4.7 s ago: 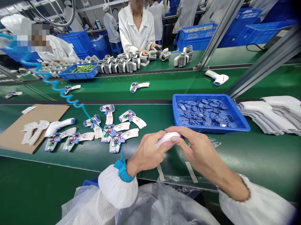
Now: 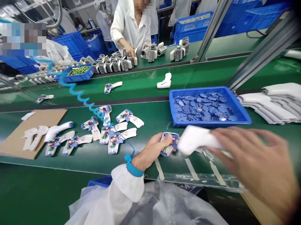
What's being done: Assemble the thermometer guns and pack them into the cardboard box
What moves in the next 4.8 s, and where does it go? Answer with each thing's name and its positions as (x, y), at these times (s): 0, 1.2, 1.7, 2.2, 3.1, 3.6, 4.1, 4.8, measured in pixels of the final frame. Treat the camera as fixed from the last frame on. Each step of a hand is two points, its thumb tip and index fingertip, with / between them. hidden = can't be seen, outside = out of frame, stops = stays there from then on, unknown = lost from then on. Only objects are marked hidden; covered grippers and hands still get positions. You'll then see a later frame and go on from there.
thermometer body with circuit board: (170, 143) (158, 153) (154, 144) (152, 129) (161, 142) (179, 169) (186, 218) (184, 146)
white plastic shell half: hidden (164, 152) (157, 145) (158, 128) (163, 142) (178, 168) (181, 215) (180, 145)
small blue battery cap: hidden hidden hidden (170, 119) (182, 143) hidden hidden (187, 139)
left hand: (176, 135)/(176, 141) (174, 156)/(166, 148) (159, 147)/(157, 142) (168, 130)/(165, 123) (156, 128)/(154, 142) (180, 160)/(172, 172) (193, 213)/(194, 208) (185, 148)/(180, 149)

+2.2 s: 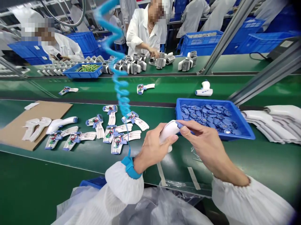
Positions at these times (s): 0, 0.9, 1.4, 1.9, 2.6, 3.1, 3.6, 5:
thermometer body with circuit board: (168, 133) (171, 147) (180, 172) (179, 214) (180, 150) (181, 149) (186, 148) hidden
white plastic shell half: (168, 133) (171, 147) (180, 172) (177, 214) (178, 150) (180, 148) (186, 148) hidden
small blue battery cap: (180, 126) (188, 150) hidden hidden (194, 147) (196, 147) hidden hidden
left hand: (177, 136)/(173, 129) (162, 133)/(159, 146) (186, 167)/(176, 178) (198, 221)/(197, 217) (192, 155)/(186, 155) (192, 154)/(189, 147) (193, 155)/(186, 154) unknown
right hand: (179, 126)/(176, 123) (179, 148)/(177, 144) (196, 170)/(181, 165) (197, 207)/(179, 200) (196, 148)/(188, 144) (199, 148)/(189, 139) (201, 150)/(190, 144) unknown

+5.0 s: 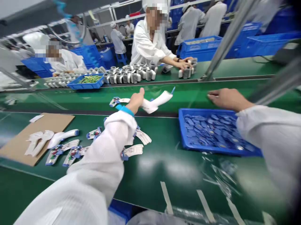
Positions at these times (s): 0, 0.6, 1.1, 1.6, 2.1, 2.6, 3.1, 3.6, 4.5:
thermometer body with circuit board: hidden hidden (154, 150) (100, 160) (156, 178) (201, 188) (194, 176) (192, 178) (168, 184)
thermometer body with circuit board: (119, 101) (142, 107) (141, 129) (132, 126) stops
white plastic shell half: hidden hidden hidden hidden hidden (283, 134) (275, 129) (228, 175) (169, 187)

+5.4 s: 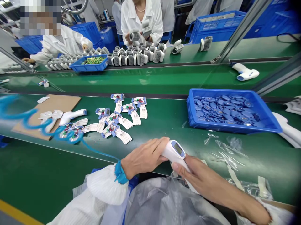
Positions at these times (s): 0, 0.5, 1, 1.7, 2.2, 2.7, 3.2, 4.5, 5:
thermometer body with circuit board: (178, 154) (177, 160) (174, 158) (169, 151) (177, 138) (162, 130) (185, 121) (183, 147) (151, 125)
white plastic shell half: (176, 157) (176, 162) (173, 159) (170, 152) (177, 138) (160, 132) (183, 123) (182, 149) (151, 125)
small blue battery cap: hidden hidden hidden hidden hidden hidden (198, 116) (196, 158) hidden
left hand: (169, 160)/(172, 140) (169, 159)/(168, 142) (171, 161)/(169, 145) (180, 151)/(176, 144) (183, 146)/(176, 137) (161, 134)/(162, 132) (182, 128)/(179, 123) (169, 131)/(164, 137) (152, 106)/(146, 116)
right hand: (171, 164)/(181, 173) (173, 165)/(176, 170) (174, 165)/(177, 169) (171, 121)/(180, 139) (177, 115)/(178, 133) (195, 101)/(200, 103) (198, 111)/(192, 109) (180, 139)/(180, 157) (168, 126)/(169, 124)

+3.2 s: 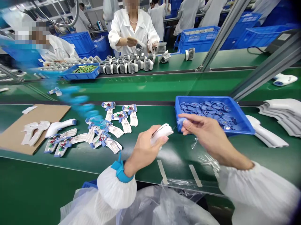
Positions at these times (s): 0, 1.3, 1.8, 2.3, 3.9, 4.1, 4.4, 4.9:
thermometer body with circuit board: (161, 133) (159, 159) (135, 135) (143, 90) stops
thermometer body with circuit board: (131, 112) (131, 112) (131, 112) (136, 110) (179, 150) (171, 149) (173, 150) (175, 153)
white plastic shell half: (161, 134) (159, 160) (135, 135) (143, 90) stops
white plastic shell half: hidden hidden hidden hidden hidden (197, 152) (175, 152) (174, 156)
small blue battery cap: (182, 124) (181, 165) hidden hidden hidden hidden hidden hidden
left hand: (167, 136)/(165, 131) (155, 139)/(152, 145) (141, 114)/(136, 124) (123, 99)/(118, 95) (178, 144)/(175, 147) (180, 148)/(177, 146) (180, 158)/(174, 145) (170, 161)/(166, 140)
right hand: (180, 119)/(177, 116) (167, 147)/(168, 164) (155, 133)/(158, 131) (138, 121)/(140, 121) unknown

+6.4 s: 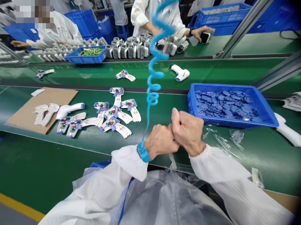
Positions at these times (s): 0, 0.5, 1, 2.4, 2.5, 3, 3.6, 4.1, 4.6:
thermometer body with circuit board: (172, 133) (181, 134) (172, 129) (185, 120) (187, 121) (188, 119) (188, 137) (182, 139) (186, 137)
white plastic shell half: (179, 138) (181, 134) (172, 130) (185, 120) (187, 121) (188, 119) (188, 137) (182, 141) (186, 137)
small blue battery cap: hidden hidden (197, 101) (191, 113) (194, 114) (194, 113) (196, 134) (197, 151) hidden
left hand: (179, 142)/(176, 137) (179, 141)/(171, 137) (171, 135)/(169, 131) (189, 121)/(185, 127) (190, 123)/(185, 128) (190, 123)/(188, 120) (178, 122)/(173, 133) (170, 119)/(168, 128) (197, 135)/(182, 130)
right hand: (177, 113)/(182, 132) (185, 109)/(183, 123) (193, 104)/(193, 102) (195, 114)/(188, 112) (196, 116)/(190, 113) (196, 119)/(187, 112) (184, 141)/(181, 139) (182, 136)/(180, 147) (183, 145)/(177, 144)

